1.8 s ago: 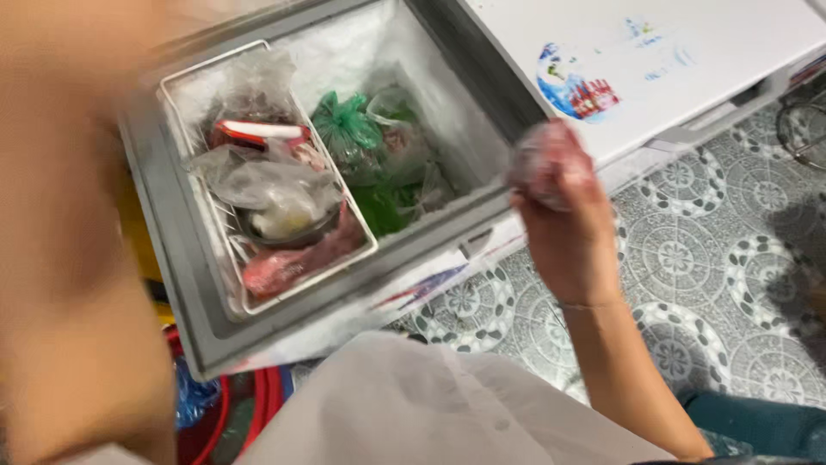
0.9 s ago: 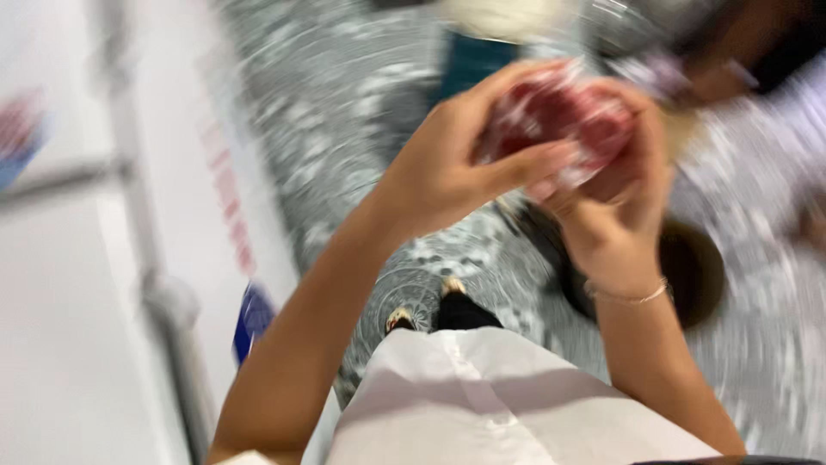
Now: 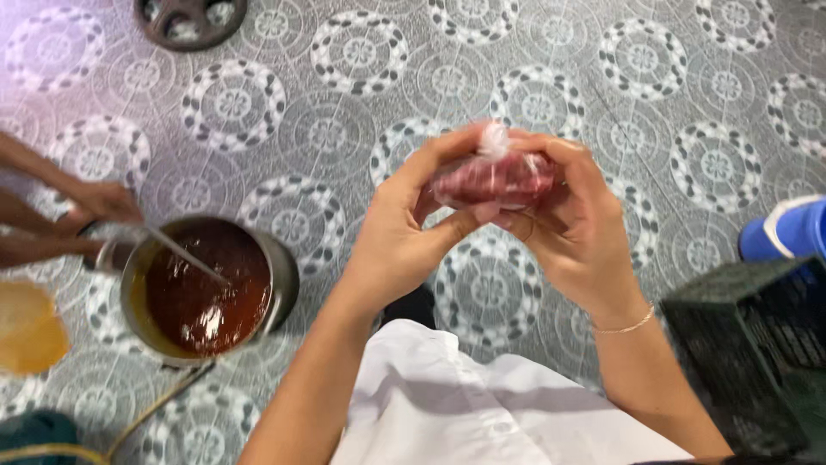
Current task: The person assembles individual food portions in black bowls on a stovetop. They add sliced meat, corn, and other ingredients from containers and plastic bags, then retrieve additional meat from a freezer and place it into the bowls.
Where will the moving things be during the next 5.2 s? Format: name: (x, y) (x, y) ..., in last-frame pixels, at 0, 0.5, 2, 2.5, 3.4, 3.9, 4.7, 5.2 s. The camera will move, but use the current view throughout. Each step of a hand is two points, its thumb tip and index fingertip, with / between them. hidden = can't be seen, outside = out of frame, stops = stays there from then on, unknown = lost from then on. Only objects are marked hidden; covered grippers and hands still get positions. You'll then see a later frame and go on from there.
red meat in a clear plastic bag: (494, 178) outside outside outside outside outside outside outside
left hand: (493, 210)/(484, 130) outside outside outside outside outside outside outside
right hand: (491, 215)/(513, 153) outside outside outside outside outside outside outside

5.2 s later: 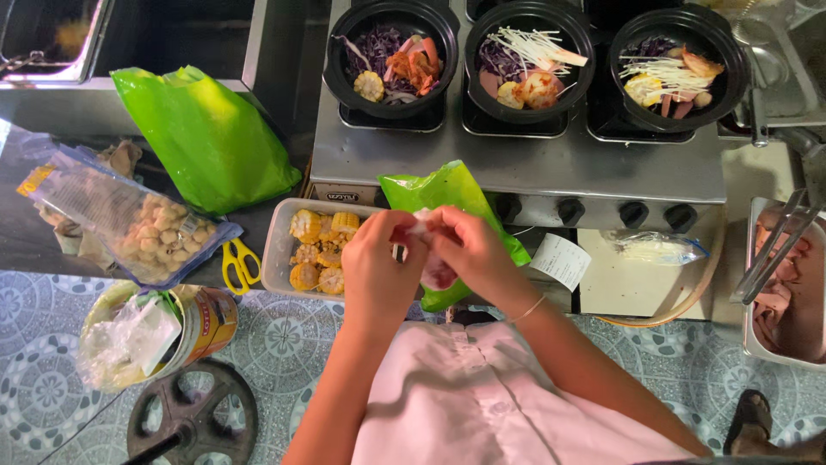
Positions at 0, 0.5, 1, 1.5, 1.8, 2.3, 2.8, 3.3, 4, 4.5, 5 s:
red meat in a clear plastic bag: (431, 256) (430, 248) (437, 249) (415, 253) (430, 262) (473, 244) (590, 271) (532, 268) (556, 320) hidden hidden
left hand: (414, 234)/(409, 221) (412, 236)/(419, 236) (414, 227)/(422, 237) (410, 224)/(382, 232) (413, 230)/(417, 223) (470, 257)/(466, 227) (559, 275)/(545, 272) (516, 252)/(512, 247) (645, 367)/(644, 366) outside outside
right hand: (430, 236)/(426, 232) (432, 248)/(431, 237) (457, 220)/(451, 226) (423, 254)/(429, 235) (428, 253)/(432, 243) (488, 233)/(493, 228) (584, 242)/(592, 239) (580, 332)/(590, 319) outside outside outside

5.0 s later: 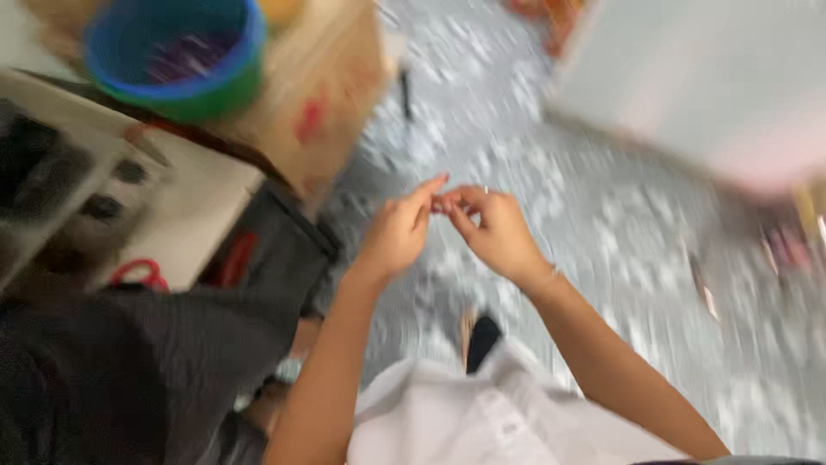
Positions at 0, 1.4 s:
left hand: (426, 206)/(447, 173) outside

